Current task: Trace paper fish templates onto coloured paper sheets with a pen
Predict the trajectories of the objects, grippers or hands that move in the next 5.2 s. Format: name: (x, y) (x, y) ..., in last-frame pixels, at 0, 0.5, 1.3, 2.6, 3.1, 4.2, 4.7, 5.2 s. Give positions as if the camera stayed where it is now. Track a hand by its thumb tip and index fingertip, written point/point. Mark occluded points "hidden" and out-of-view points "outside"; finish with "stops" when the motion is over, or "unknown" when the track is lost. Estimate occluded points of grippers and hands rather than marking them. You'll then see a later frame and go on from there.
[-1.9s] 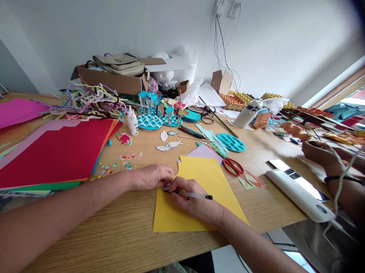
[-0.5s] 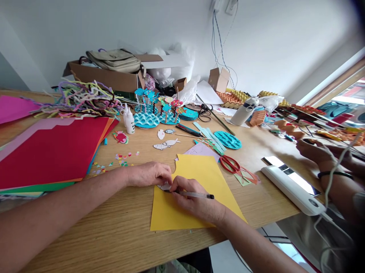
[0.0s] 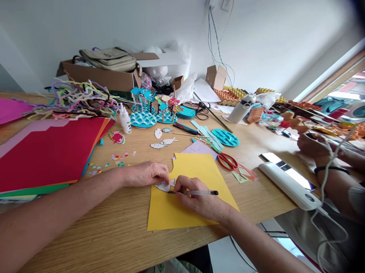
clear pen with black ends: (195, 193) (197, 181) (188, 186) (176, 174) stops
left hand: (164, 182)/(169, 189) (166, 181)/(169, 190) (159, 214)/(169, 195) (164, 207)/(170, 194) stops
right hand: (181, 195)/(177, 196) (179, 172)/(176, 172) (172, 175)/(168, 176) (164, 183)/(161, 182) stops

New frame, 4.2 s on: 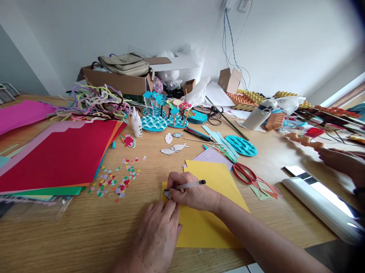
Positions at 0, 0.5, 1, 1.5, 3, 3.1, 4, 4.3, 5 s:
clear pen with black ends: (186, 186) (187, 186) (186, 186) (187, 184) (193, 182) (193, 182) (198, 181) (197, 182) (199, 186)
left hand: (171, 220)/(180, 204) (171, 222)/(179, 206) (171, 221)/(179, 208) (169, 221)/(179, 205) (169, 213)/(177, 201) (170, 213)/(178, 201) (171, 211)/(179, 204) (171, 211)/(178, 206) (173, 209)/(181, 202)
right hand: (173, 192)/(171, 192) (174, 194)/(171, 194) (173, 193)/(171, 193) (174, 191)/(172, 190) (182, 188)/(179, 188) (183, 188)/(180, 188) (186, 186)/(184, 185) (187, 188)/(184, 187) (188, 189)/(185, 189)

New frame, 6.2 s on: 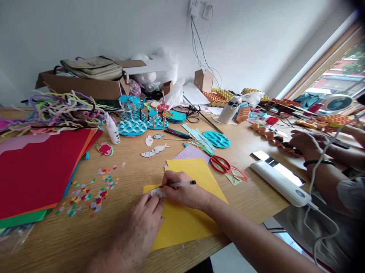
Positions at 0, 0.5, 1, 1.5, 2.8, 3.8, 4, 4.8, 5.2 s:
clear pen with black ends: (179, 184) (182, 188) (182, 188) (185, 186) (191, 190) (189, 200) (192, 194) (189, 196) (188, 199)
right hand: (169, 189)/(165, 189) (172, 193)/(168, 194) (172, 192)/(169, 194) (175, 192)/(172, 192) (178, 190)/(177, 191) (176, 197)/(172, 198) (178, 194)/(176, 194) (177, 195)/(174, 196) (176, 197)/(172, 198)

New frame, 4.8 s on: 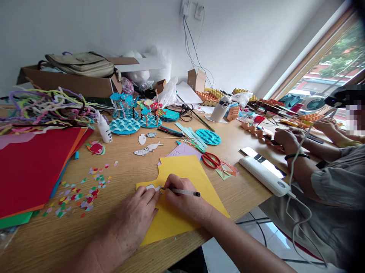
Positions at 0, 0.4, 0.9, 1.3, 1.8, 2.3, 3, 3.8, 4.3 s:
clear pen with black ends: (181, 191) (180, 194) (184, 199) (188, 193) (182, 195) (180, 195) (179, 194) (184, 193) (188, 189)
white paper fish template: (151, 188) (150, 188) (152, 188) (153, 189) (153, 195) (152, 195) (153, 195) (154, 194) (155, 191)
left hand: (152, 206)/(160, 194) (151, 206)/(159, 196) (152, 204)/(160, 197) (152, 201)/(159, 199) (149, 195)/(158, 196) (146, 194)/(158, 191) (147, 196)/(159, 195) (151, 197)/(160, 198) (150, 199)/(162, 195)
right hand: (169, 190)/(167, 191) (168, 193)/(165, 194) (172, 197)/(168, 197) (174, 194)/(172, 195) (168, 197)/(164, 197) (168, 197)/(162, 197) (167, 196)/(162, 196) (172, 196)/(169, 197) (174, 192)/(173, 194)

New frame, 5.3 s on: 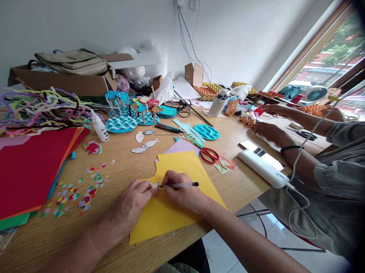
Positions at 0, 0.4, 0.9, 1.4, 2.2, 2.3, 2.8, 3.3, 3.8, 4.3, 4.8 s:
clear pen with black ends: (180, 185) (180, 186) (180, 187) (182, 190) (171, 193) (171, 194) (172, 193) (172, 187) (175, 186) (195, 187) (173, 195)
white paper fish template: (153, 187) (153, 187) (153, 187) (153, 188) (148, 190) (148, 189) (146, 187) (120, 164) (121, 143) stops
left hand: (147, 194)/(158, 193) (148, 193)/(159, 190) (147, 193)/(158, 191) (145, 194)/(159, 190) (137, 198)/(152, 200) (132, 194)/(146, 194) (138, 192)/(148, 179) (116, 167)/(121, 164) (118, 145)/(122, 143) (122, 217)/(130, 218) (133, 220)/(135, 220)
right hand: (168, 188)/(164, 189) (168, 188)/(165, 189) (168, 189)/(164, 190) (170, 192)/(168, 193) (160, 189)/(154, 182) (160, 189)/(154, 183) (163, 188)/(157, 182) (162, 181)/(156, 174) (162, 177)/(156, 178) (176, 177)/(174, 178) (156, 192)/(155, 192)

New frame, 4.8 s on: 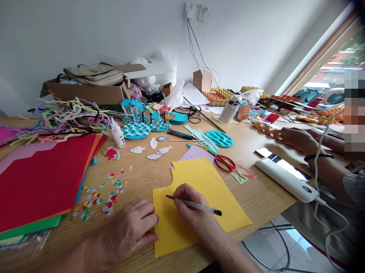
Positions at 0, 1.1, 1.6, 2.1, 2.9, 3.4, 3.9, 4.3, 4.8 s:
clear pen with black ends: (193, 205) (182, 212) (183, 212) (187, 215) (190, 216) (184, 211) (186, 214) (189, 217) (185, 211)
left hand: (153, 229)/(155, 229) (146, 220)/(160, 225) (147, 221)/(161, 223) (148, 217)/(163, 220) stops
right hand: (176, 201)/(175, 201) (170, 204)/(165, 206) (170, 204)/(165, 206) (174, 209)/(170, 212) (175, 210)/(171, 212) (171, 203)/(166, 205) (174, 206)/(169, 209) (175, 211)/(170, 214) (173, 204)/(167, 205)

